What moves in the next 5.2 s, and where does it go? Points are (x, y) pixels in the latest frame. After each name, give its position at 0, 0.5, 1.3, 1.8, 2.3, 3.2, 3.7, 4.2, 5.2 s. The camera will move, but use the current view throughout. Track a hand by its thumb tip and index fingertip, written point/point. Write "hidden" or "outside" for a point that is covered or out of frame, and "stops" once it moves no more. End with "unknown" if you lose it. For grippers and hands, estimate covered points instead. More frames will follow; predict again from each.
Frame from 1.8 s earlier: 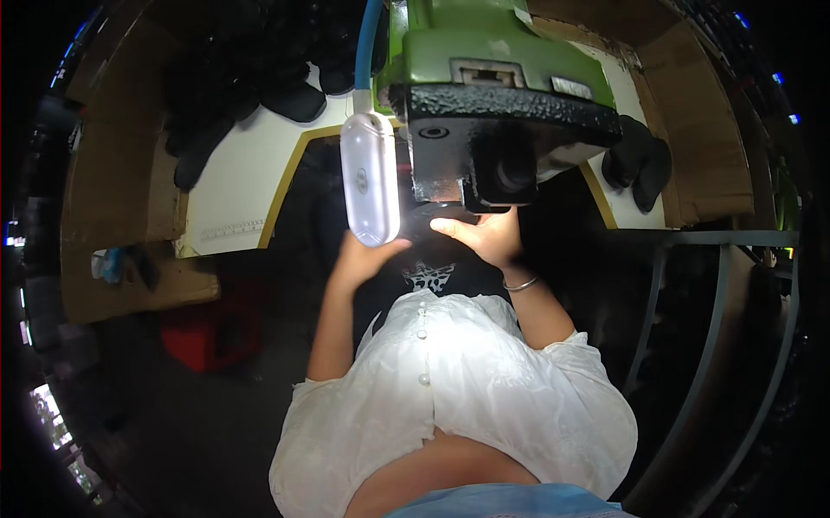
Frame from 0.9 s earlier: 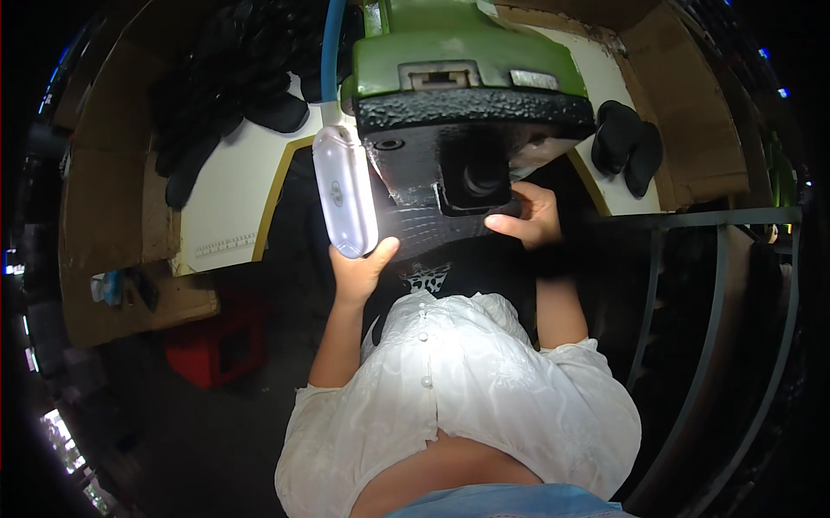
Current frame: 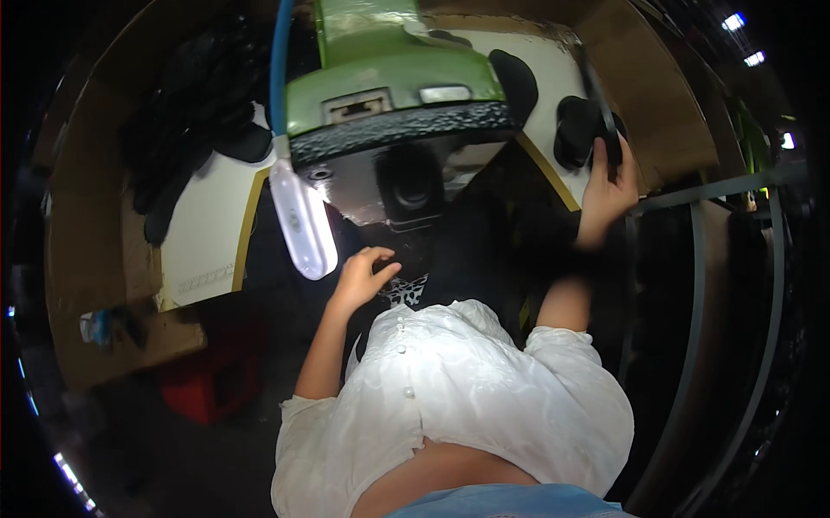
black rubber shoe sole: (602, 119) (581, 123) stops
black rubber shoe sole: (239, 139) (232, 137) (396, 261) (425, 260) (400, 238) (399, 248) (387, 248) (422, 241) (461, 248)
left hand: (398, 267)/(390, 253) (263, 149)/(240, 138) (384, 256)/(372, 242) (408, 253)/(406, 242) (342, 248)/(332, 238) (384, 251)/(368, 238) (411, 244)/(399, 231) (398, 250)/(390, 231) (435, 287)/(428, 269)
right hand: (595, 141)/(614, 132) (539, 153)/(544, 140) (397, 296)/(392, 272) (442, 290)/(441, 272) (438, 232)/(433, 201) (432, 229)/(433, 196) (402, 240)/(400, 205) (481, 253)/(473, 236) (438, 210)/(443, 183)

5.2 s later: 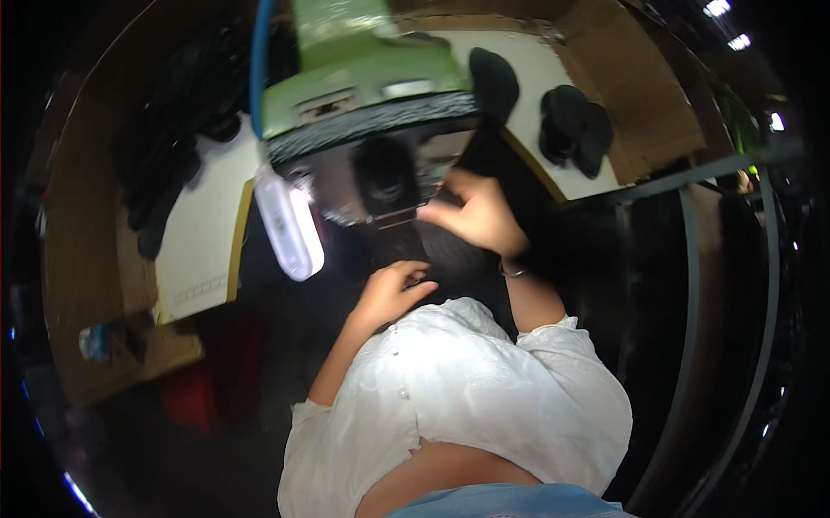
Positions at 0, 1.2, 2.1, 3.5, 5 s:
black rubber shoe sole: (158, 220) (187, 234) (422, 250) (396, 245) (588, 107)
left hand: (430, 286)/(422, 269) (233, 233)/(200, 215) (411, 234)/(409, 223) (406, 244)/(401, 225) (398, 273)/(389, 258)
right hand: (429, 209)/(433, 182) (511, 170)/(510, 162) (397, 294)/(395, 270) (416, 270)/(409, 242) (588, 140)/(603, 134)

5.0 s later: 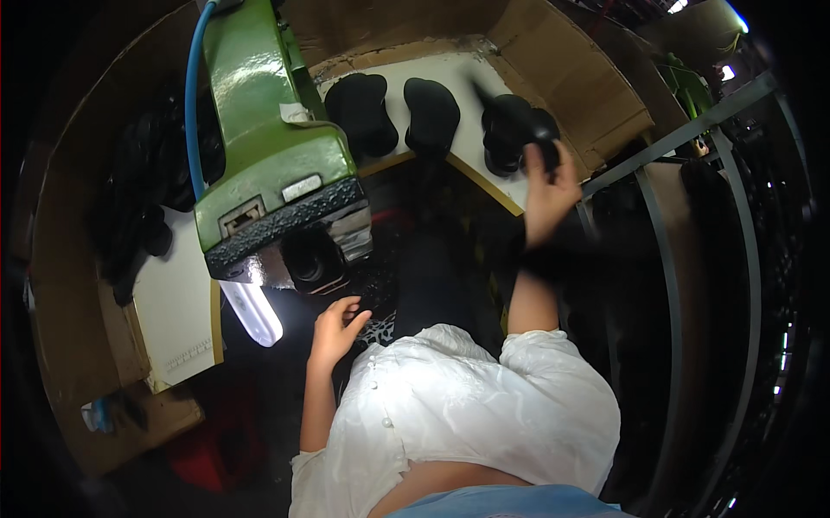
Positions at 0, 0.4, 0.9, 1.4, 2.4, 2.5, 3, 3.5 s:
black rubber shoe sole: (515, 119) (496, 128) stops
black rubber shoe sole: hidden hidden (136, 243) (171, 304) (382, 287) (385, 269) (331, 298) (367, 292)
left hand: (368, 315)/(358, 301) (260, 254)/(242, 242) (174, 227)/(156, 220) (201, 337)/(186, 324) (359, 296)/(351, 285) (355, 290)/(343, 280) (312, 322)/(295, 309) (362, 285)/(352, 272)
right hand: (526, 150)/(540, 140) (546, 157)/(548, 155) (519, 164)/(521, 155) (460, 190)/(460, 178) (427, 293)/(423, 275) (433, 259)/(424, 234) (347, 294)/(339, 257) (394, 317)/(379, 296)

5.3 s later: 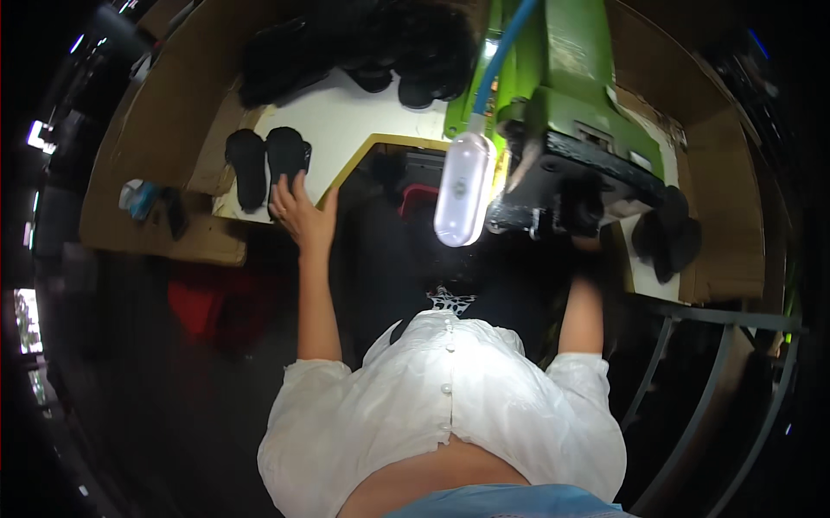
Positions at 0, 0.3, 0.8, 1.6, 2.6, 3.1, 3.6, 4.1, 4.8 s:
black rubber shoe sole: (287, 166) (327, 178) (515, 264) (503, 252) (510, 262) (480, 242) (502, 260) (617, 148) hidden
black rubber shoe sole: (246, 167) (246, 167) (246, 167) (246, 167) (246, 167) (246, 167) (246, 167) (246, 167) (284, 178)
left hand: (330, 199)/(308, 187) (334, 225)/(330, 213) (506, 277)/(506, 266) (451, 247)/(448, 237) (491, 258)/(488, 243) (410, 233)/(402, 217) (475, 311)/(456, 300) (402, 228)/(397, 213) (314, 221)/(304, 209)
right hand: (549, 184)/(552, 166) (507, 239)/(510, 226) (455, 290)/(458, 271) (536, 279)/(535, 255) (531, 297)/(531, 286) (507, 258)/(511, 229) (485, 260)/(496, 233) (587, 171)/(598, 159) (542, 227)/(552, 222)

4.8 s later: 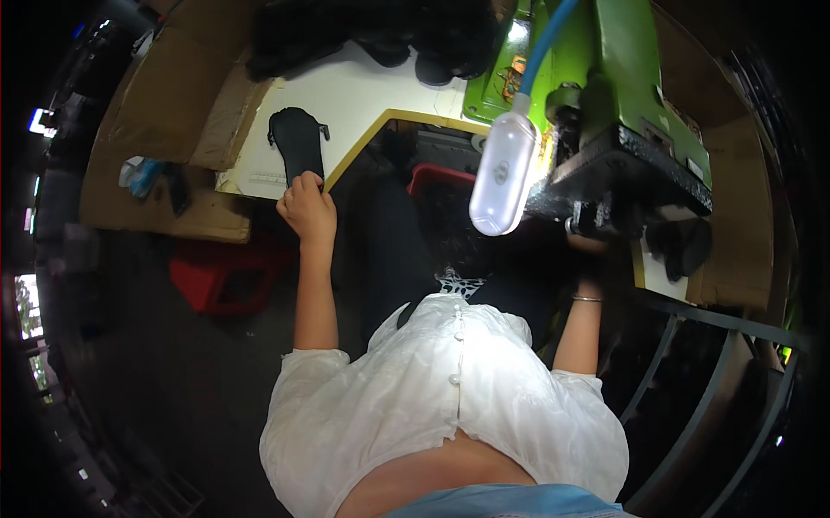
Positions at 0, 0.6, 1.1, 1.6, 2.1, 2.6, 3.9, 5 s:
black rubber shoe sole: (300, 148) (534, 253) (556, 246) (511, 232) (530, 250) (540, 235) (688, 231) hidden
left hand: (329, 193)/(318, 180) (541, 252)/(534, 243) (510, 237)/(505, 228) (452, 253)/(451, 236) (506, 237)/(499, 228) (446, 224)/(439, 208) (449, 168)/(442, 141) (461, 56)/(473, 25)
right hand: (563, 218)/(572, 214) (470, 287)/(474, 258) (566, 280)/(568, 255) (512, 242)/(518, 218) (513, 286)/(516, 275) (552, 246)/(555, 233) (686, 258)/(695, 258) (643, 250)/(649, 243)

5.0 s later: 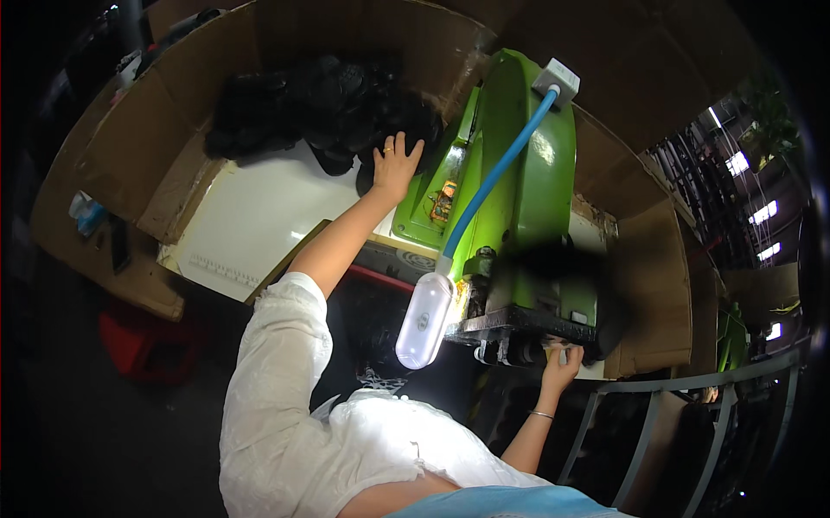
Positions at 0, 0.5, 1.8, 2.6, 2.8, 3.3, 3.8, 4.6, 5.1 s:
black rubber shoe sole: hidden hidden (201, 219) (434, 361) (421, 367) (430, 350) (415, 350) (408, 345) (443, 369)
black rubber shoe sole: (372, 171) (372, 172) (305, 211) stops
small stack of black shoe soles: hidden hidden (173, 237) (216, 252) stops
left hand: (402, 168)/(419, 138) (407, 167)/(416, 139) (202, 259)/(181, 234) (450, 355)/(443, 353) (430, 359)/(431, 350) (383, 336)/(376, 314) (421, 364)/(420, 339) (367, 343)/(360, 321) (415, 397)/(414, 373)
right hand: (560, 344)/(566, 337) (546, 343)/(551, 336) (480, 324)/(485, 318) (394, 388)/(396, 375) (415, 397)/(416, 381) (464, 361)/(474, 336) (419, 351)/(441, 315) (445, 360)/(454, 333) (434, 361)/(443, 331)

